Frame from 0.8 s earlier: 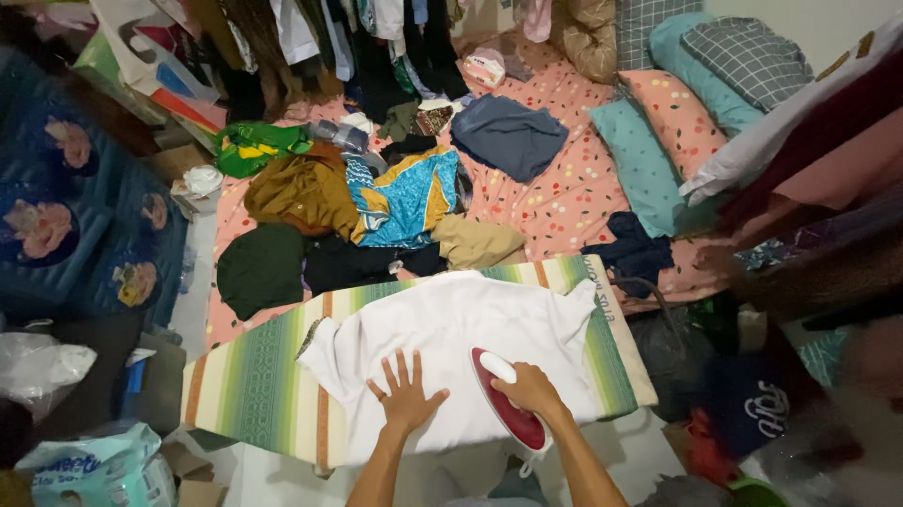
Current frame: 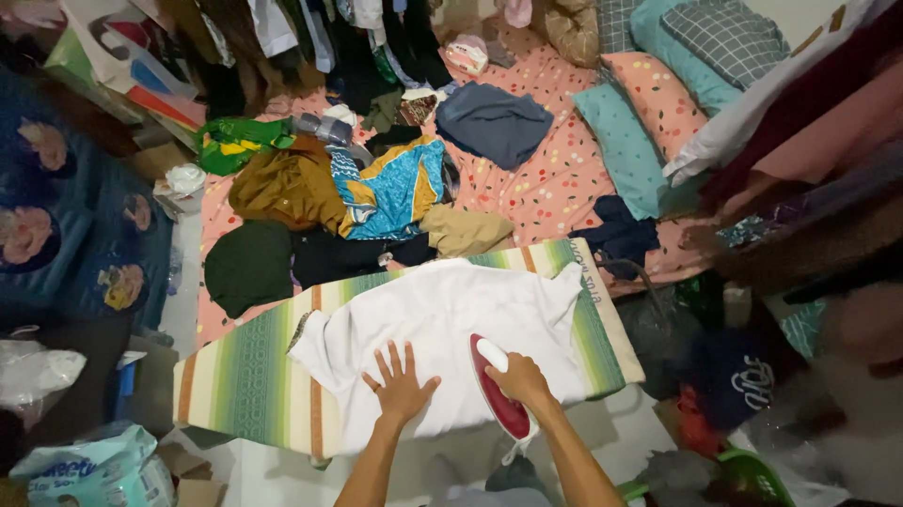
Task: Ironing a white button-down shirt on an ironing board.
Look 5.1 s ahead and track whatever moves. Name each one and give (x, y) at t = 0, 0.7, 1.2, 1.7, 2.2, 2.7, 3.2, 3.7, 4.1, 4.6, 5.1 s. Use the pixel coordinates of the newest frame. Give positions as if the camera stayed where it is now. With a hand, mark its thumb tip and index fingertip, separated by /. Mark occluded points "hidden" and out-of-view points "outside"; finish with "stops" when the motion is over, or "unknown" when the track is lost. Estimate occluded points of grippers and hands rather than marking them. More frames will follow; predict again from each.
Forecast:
red and white clothes iron: (501, 387) (532, 368) (531, 353) (525, 340) (526, 331) (529, 348) (523, 331) (509, 360) (488, 362) (437, 361) (427, 333)
left hand: (440, 381)/(405, 345) (471, 379)/(457, 343) (478, 372)/(450, 338) (478, 371)/(449, 334) (478, 367)/(448, 331) (474, 365)/(447, 331) (468, 370)/(449, 337) (463, 389)/(442, 357) (416, 399)/(396, 370) (375, 388)/(360, 358) (370, 391)/(359, 359)
right hand: (488, 369)/(503, 371) (521, 348)/(542, 353) (520, 335)/(541, 339) (515, 322)/(534, 327) (515, 314)/(534, 320) (520, 332)/(540, 335) (515, 314)/(530, 294) (496, 341)/(508, 319) (476, 346)/(490, 321) (426, 343)/(444, 320) (414, 316)/(433, 295)

